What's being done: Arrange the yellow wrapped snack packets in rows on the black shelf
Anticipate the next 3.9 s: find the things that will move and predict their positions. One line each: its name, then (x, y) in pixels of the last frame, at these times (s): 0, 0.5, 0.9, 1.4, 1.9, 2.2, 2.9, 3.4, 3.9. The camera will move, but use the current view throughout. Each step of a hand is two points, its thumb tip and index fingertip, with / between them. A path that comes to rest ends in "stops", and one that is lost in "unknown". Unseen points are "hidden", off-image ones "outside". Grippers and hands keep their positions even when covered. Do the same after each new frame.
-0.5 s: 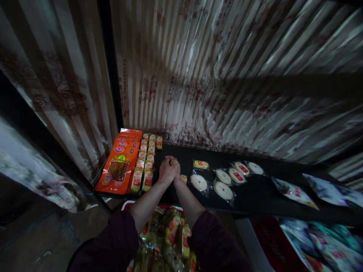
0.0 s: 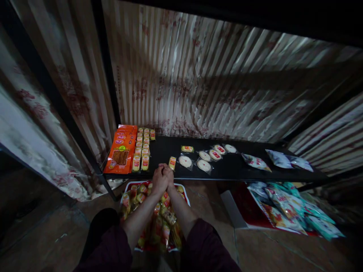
yellow wrapped snack packet: (172, 162) (172, 162) (170, 162) (167, 162) (162, 175) (159, 184) (162, 184) (165, 183) (161, 183)
left hand: (172, 169)/(174, 163) (172, 173)/(174, 168) (163, 162)/(164, 160) (162, 169)/(164, 166) (162, 185)/(160, 180) (159, 194)/(157, 190) (161, 198)/(159, 193) (164, 196)/(162, 192) (163, 196)/(162, 196)

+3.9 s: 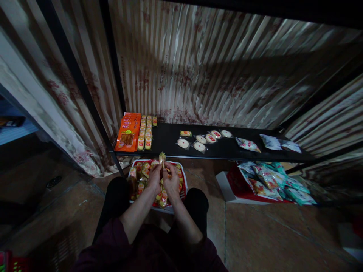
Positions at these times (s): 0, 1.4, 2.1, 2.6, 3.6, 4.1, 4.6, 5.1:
yellow wrapped snack packet: (162, 159) (162, 162) (162, 162) (162, 160) (163, 154) (163, 144) (162, 136) (162, 130)
left hand: (163, 164)/(162, 165) (160, 168)/(161, 167) (161, 167)/(161, 167) (162, 166)/(160, 166) (158, 168)/(161, 161) (159, 157)/(162, 150) (160, 147)/(162, 141) (162, 139)/(162, 135)
right hand: (166, 170)/(164, 163) (167, 169)/(164, 165) (167, 169)/(165, 165) (167, 169)/(165, 165) (165, 161)/(164, 159) (165, 149)/(165, 148) (163, 140)/(164, 140) (163, 135)/(162, 135)

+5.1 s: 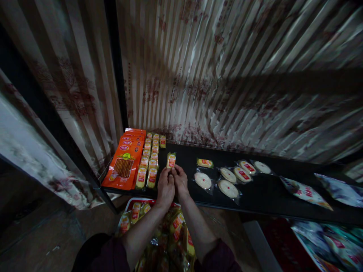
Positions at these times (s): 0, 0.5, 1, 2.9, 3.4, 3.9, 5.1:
yellow wrapped snack packet: (171, 160) (169, 153) (166, 149) (163, 146) stops
left hand: (171, 176)/(172, 169) (171, 162)/(172, 159) (168, 155)/(171, 154) (166, 152)/(169, 149) (167, 152)/(170, 150) (178, 163)/(180, 162) (170, 239)/(174, 229)
right hand: (172, 167)/(172, 165) (169, 159)/(169, 157) (168, 156)/(167, 154) stops

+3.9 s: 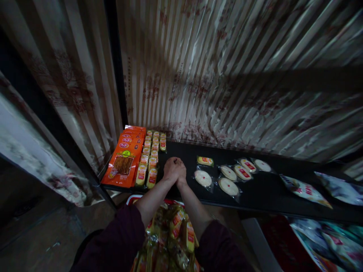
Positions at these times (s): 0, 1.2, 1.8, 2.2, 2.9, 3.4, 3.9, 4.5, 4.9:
yellow wrapped snack packet: hidden hidden hidden hidden (177, 212) (183, 200) (182, 194) (182, 197) (180, 198)
left hand: (178, 160)/(181, 160) (170, 236)/(174, 226) (171, 230)/(171, 216) (170, 226)/(169, 209) (174, 217)/(174, 202) (181, 207)/(178, 190) (186, 202)/(182, 189) (181, 203)/(181, 197) (177, 200)/(181, 197)

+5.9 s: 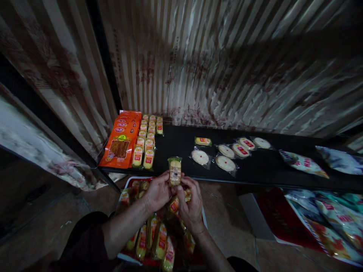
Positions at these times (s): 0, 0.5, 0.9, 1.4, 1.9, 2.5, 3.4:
yellow wrapped snack packet: (175, 172) (178, 170) (180, 169) (181, 168) (180, 167) (177, 163) (170, 145)
left hand: (171, 174)/(176, 171) (177, 177)/(173, 172) (175, 177)/(174, 172) (175, 182)/(178, 172) (174, 178)/(172, 173) (170, 174)/(170, 171) (168, 157)/(168, 147)
right hand: (181, 187)/(180, 181) (180, 186)/(178, 179) (176, 185)/(179, 176) (179, 182)/(180, 174) (180, 179)/(179, 172) (178, 172)/(179, 165) (171, 153)/(172, 149)

